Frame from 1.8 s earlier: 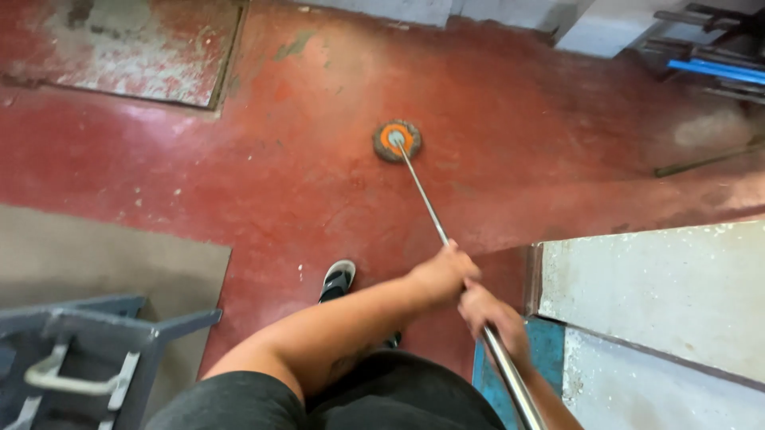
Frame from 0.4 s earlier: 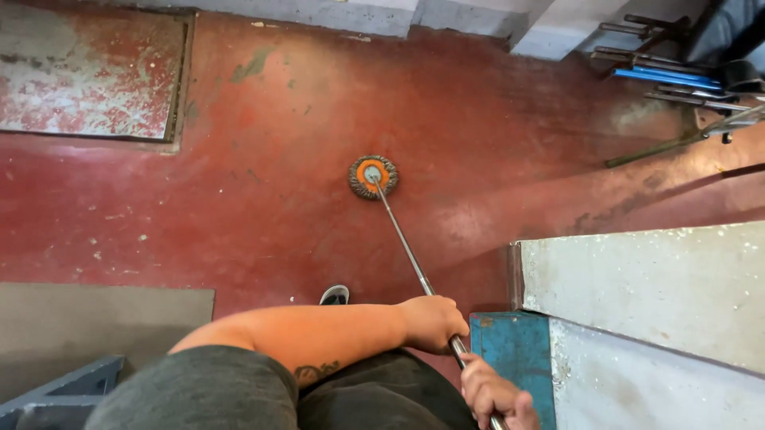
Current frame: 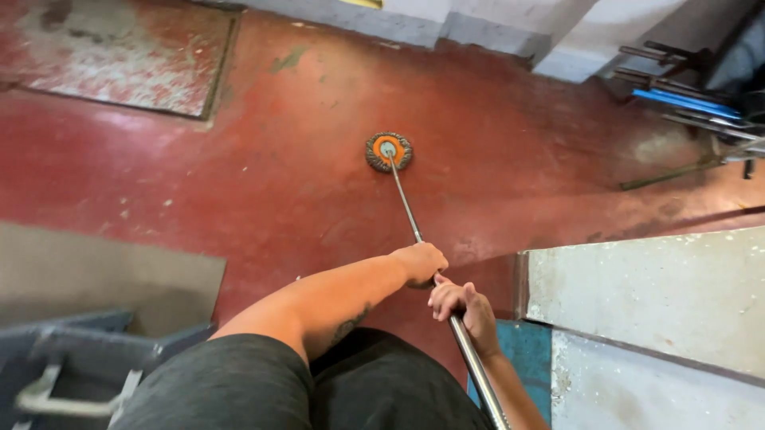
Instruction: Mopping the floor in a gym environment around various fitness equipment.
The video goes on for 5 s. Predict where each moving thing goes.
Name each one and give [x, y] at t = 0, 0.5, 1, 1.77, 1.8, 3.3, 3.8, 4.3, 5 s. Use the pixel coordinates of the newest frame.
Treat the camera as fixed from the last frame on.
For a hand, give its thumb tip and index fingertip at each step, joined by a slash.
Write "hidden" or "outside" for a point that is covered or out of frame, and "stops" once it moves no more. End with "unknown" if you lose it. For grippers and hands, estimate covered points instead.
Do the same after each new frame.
spin mop with round orange head and metal handle: [411, 222] [363, 300] [344, 367] [365, 403] [375, 408] [511, 425] [573, 362] [606, 334] [570, 374]
left hand: [434, 287]/[431, 280] [422, 353]/[414, 346] [412, 398]/[404, 388] outside outside outside outside/[589, 420] [601, 383]/[602, 374] [573, 416]/[569, 408]
right hand: [478, 287]/[449, 324] [462, 395]/[451, 421] outside outside outside outside outside [708, 420]/outside outside

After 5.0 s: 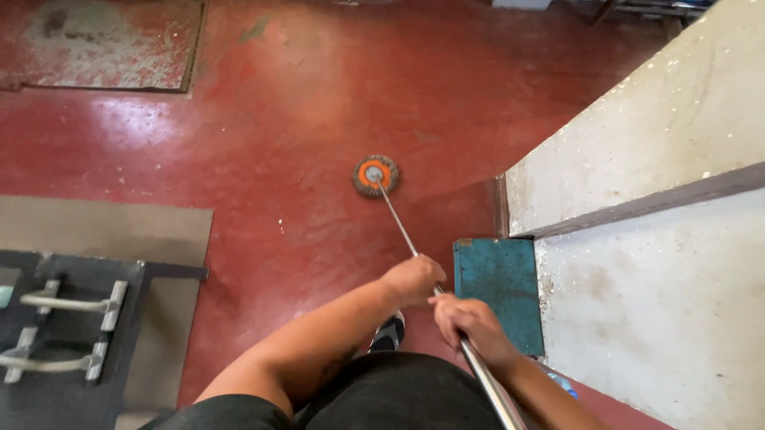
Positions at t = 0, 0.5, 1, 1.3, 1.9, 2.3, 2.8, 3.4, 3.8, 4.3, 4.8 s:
spin mop with round orange head and metal handle: [406, 238] [339, 294] [267, 303] [226, 327] [186, 367] [199, 373] [325, 366] [425, 427] outside outside outside
left hand: [441, 295]/[439, 289] [397, 344]/[390, 337] [326, 337]/[320, 330] [289, 362]/[283, 352] [252, 394]/[247, 385] [272, 398]/[265, 395] [369, 405]/[372, 398] outside outside outside outside
right hand: [454, 309]/[461, 344] [408, 362]/[423, 398] [304, 355]/[303, 395] [264, 365]/[260, 409] [212, 415]/outside outside outside outside outside outside outside

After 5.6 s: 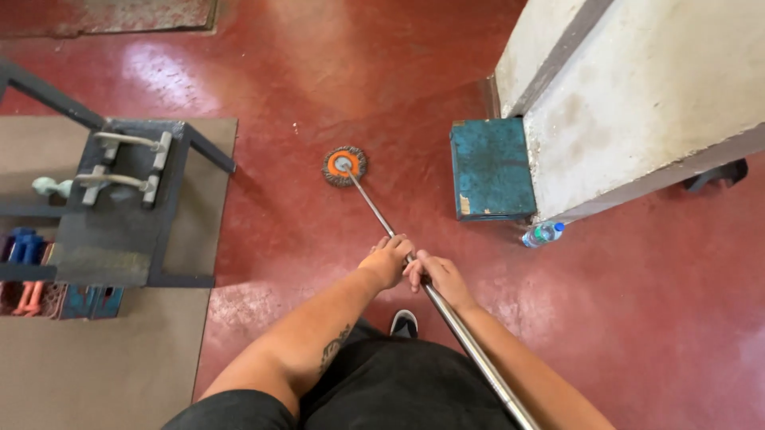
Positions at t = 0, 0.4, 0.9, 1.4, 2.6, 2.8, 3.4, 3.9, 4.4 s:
spin mop with round orange head and metal handle: [386, 226] [371, 249] [260, 268] [201, 270] [184, 284] [163, 317] [150, 334] [167, 327] [231, 360]
left hand: [408, 273]/[413, 256] [410, 303]/[407, 282] [306, 307]/[316, 286] [255, 275]/[275, 290] [243, 306]/[258, 313] [233, 342]/[252, 350] [232, 348]/[248, 356] [239, 342]/[249, 347] [308, 387]/[311, 387]
right hand: [426, 255]/[417, 286] [453, 325]/[454, 362] [296, 335]/[315, 369] [212, 318]/[230, 353] [211, 329]/[229, 359] [194, 388]/[217, 415] [157, 428]/outside [194, 403]/outside outside

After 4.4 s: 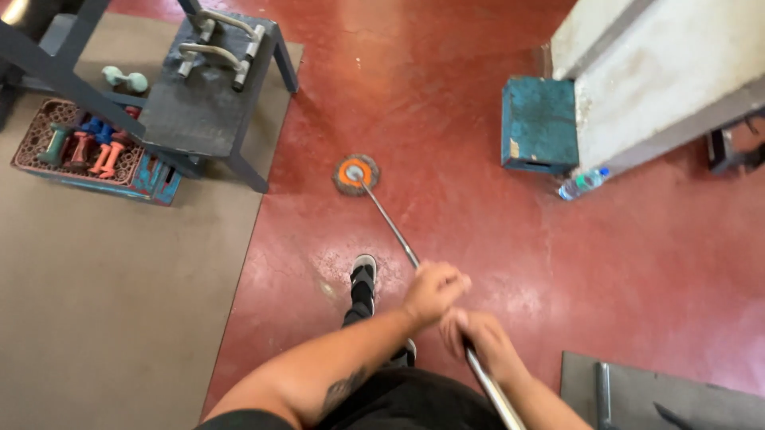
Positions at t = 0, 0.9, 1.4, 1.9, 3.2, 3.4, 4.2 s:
spin mop with round orange head and metal handle: [406, 248] [451, 254] [476, 259] [496, 272] [512, 267] [510, 270] [515, 279]
left hand: [466, 284]/[460, 287] [499, 298]/[488, 294] [517, 305]/[491, 315] [485, 384]/[526, 365] [495, 323]/[520, 313] [500, 321]/[523, 311] [500, 375]/[526, 368]
right hand: [463, 316]/[461, 354] [491, 318]/[481, 352] [523, 336]/[506, 358] [471, 368]/[487, 338] [488, 340]/[511, 299] [480, 327]/[509, 301] [472, 342]/[491, 301]

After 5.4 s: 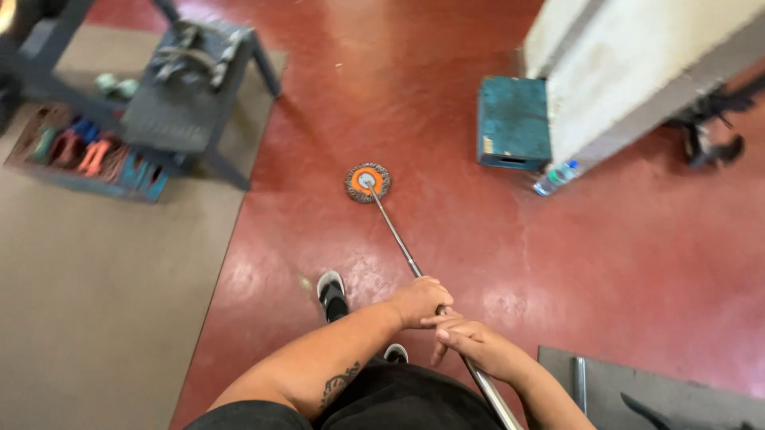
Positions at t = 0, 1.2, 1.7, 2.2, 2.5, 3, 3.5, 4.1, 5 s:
spin mop with round orange head and metal handle: [410, 260] outside outside outside outside outside outside outside outside
left hand: [444, 317]/[440, 311] outside outside outside outside outside outside outside outside
right hand: [439, 332]/[433, 357] outside outside outside outside outside outside outside outside

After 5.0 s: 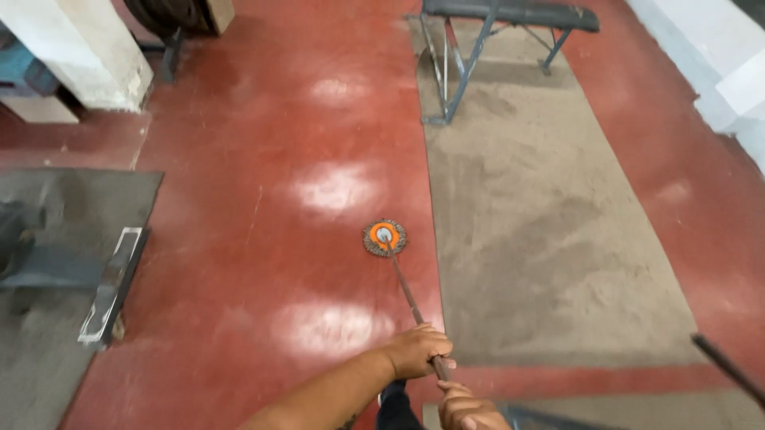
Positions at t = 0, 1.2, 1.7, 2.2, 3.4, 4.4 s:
spin mop with round orange head and metal handle: [414, 308] [341, 301] [305, 288] [266, 295] [218, 286] [213, 278]
left hand: [452, 369]/[435, 360] [399, 355]/[397, 350] [357, 353]/[352, 348] [313, 368]/[310, 355] [280, 333]/[278, 323] [268, 336]/[264, 330]
right hand: [460, 420]/outside [409, 359]/[407, 380] [359, 361]/[350, 385] [298, 366]/[286, 393] [276, 320]/[271, 351] [272, 329]/[254, 359]

